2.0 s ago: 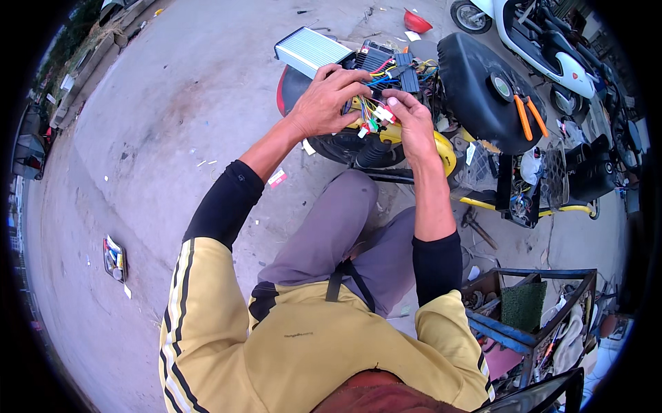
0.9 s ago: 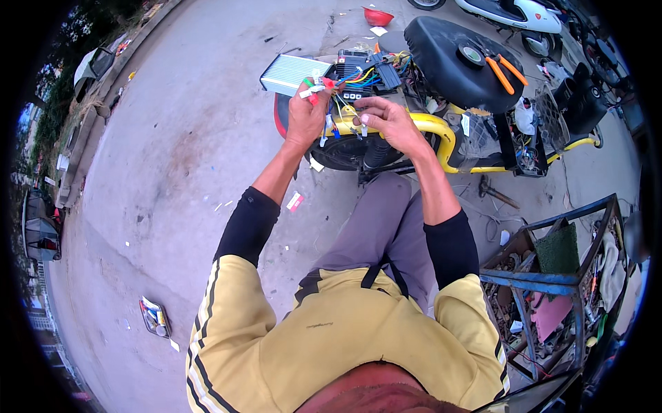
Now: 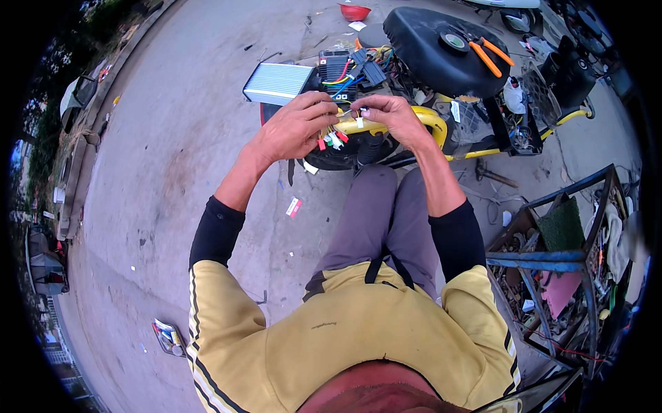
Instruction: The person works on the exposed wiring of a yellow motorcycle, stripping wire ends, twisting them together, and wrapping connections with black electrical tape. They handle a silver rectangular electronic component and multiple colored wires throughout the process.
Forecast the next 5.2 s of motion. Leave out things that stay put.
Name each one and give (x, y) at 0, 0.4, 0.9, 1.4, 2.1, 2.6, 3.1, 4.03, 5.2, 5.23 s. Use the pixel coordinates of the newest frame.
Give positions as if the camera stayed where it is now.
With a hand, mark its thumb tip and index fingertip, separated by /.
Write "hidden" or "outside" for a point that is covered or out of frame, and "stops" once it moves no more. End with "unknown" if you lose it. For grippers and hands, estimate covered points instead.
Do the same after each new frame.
bundle of colored wires with plastic connectors: (336, 126) (341, 121) (344, 115) (344, 115) (338, 125) (342, 125) (341, 118) (342, 125) stops
left hand: (315, 135)/(335, 119) (329, 135)/(333, 125) (332, 133)/(333, 128) (333, 135)/(336, 128) (337, 114)/(332, 112) (345, 124)/(338, 118) (352, 130)/(346, 124) (337, 119)/(340, 110) stops
right hand: (360, 115)/(351, 106) (352, 108)/(344, 103) (353, 100)/(349, 94) (352, 102)/(352, 96) (352, 114)/(350, 105) (351, 118)/(350, 108) (353, 119)/(352, 108) (353, 118)/(351, 110) (349, 123)/(349, 117) (349, 124)/(349, 118)

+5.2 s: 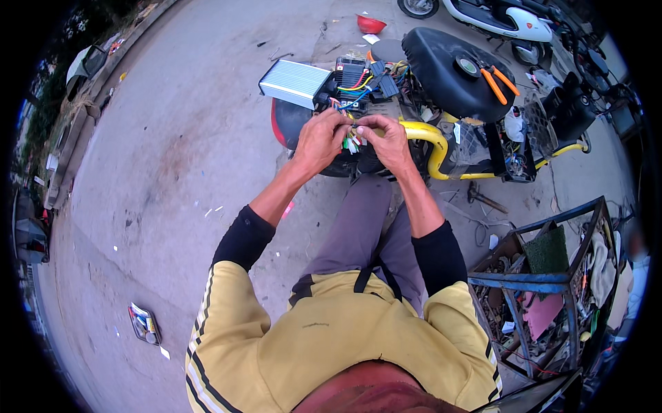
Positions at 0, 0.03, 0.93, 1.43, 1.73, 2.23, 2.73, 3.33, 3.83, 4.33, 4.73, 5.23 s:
bundle of colored wires with plastic connectors: (351, 131) (351, 132) (344, 126) (339, 126) (334, 128) (335, 126) (336, 125) (341, 126) (340, 127) (339, 125) (338, 125) (334, 126)
left hand: (345, 127)/(346, 122) (345, 127)/(346, 122) (333, 124)/(329, 107) (324, 123)/(324, 112) (314, 126)/(314, 113) (315, 122)/(316, 113) (317, 122)/(318, 114) (318, 126)/(319, 115) (325, 130)/(322, 118) (331, 129)/(320, 115) (323, 122)/(317, 114) (319, 133)/(317, 121)
right hand: (357, 130)/(358, 125) (357, 131)/(357, 125) (355, 146)/(361, 133) (362, 135)/(365, 116) (367, 134)/(364, 117) (361, 133)/(359, 130) (350, 140)/(353, 128) (368, 130)/(365, 122) (356, 146)/(357, 127) (360, 141)/(360, 125) (360, 137)/(360, 124) (346, 146)/(354, 125)

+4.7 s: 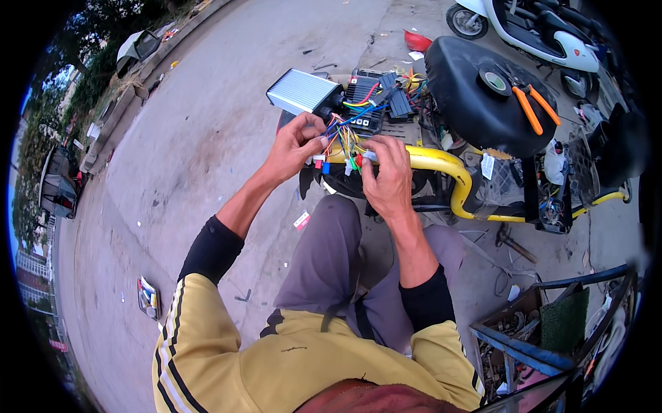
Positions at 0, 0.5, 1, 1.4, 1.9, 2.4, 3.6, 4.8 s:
left hand: (327, 140)/(322, 130) (322, 151)/(322, 138) (330, 152)/(332, 138) (326, 146)/(333, 136) (322, 148)/(334, 132) (322, 148)/(330, 128) (325, 157)/(330, 129) (320, 148)/(328, 123)
right hand: (366, 160)/(367, 145) (349, 169)/(358, 147) (339, 175)/(345, 149) (351, 168)/(351, 151) (358, 160)/(356, 149) (365, 158)/(363, 149) (353, 164)/(362, 146) (361, 162)/(364, 154)

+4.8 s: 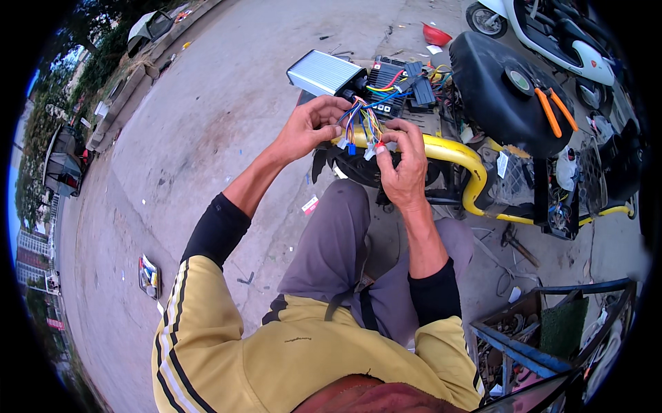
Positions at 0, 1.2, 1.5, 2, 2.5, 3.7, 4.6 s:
bundle of colored wires with plastic connectors: (361, 126) (361, 127) (369, 127) (369, 128) (373, 126) (364, 131) (378, 126)
left hand: (340, 131)/(349, 106) (350, 124)/(353, 103) (355, 132)/(371, 121) (355, 132)/(360, 122) (349, 132)/(356, 123) (362, 113)/(367, 110) (383, 90)/(390, 94)
right hand: (381, 148)/(385, 139) (382, 143)/(383, 134) (386, 147)/(382, 138) (382, 151)/(383, 137) (391, 147)/(384, 135) (366, 129)/(374, 125) (400, 98)/(406, 100)

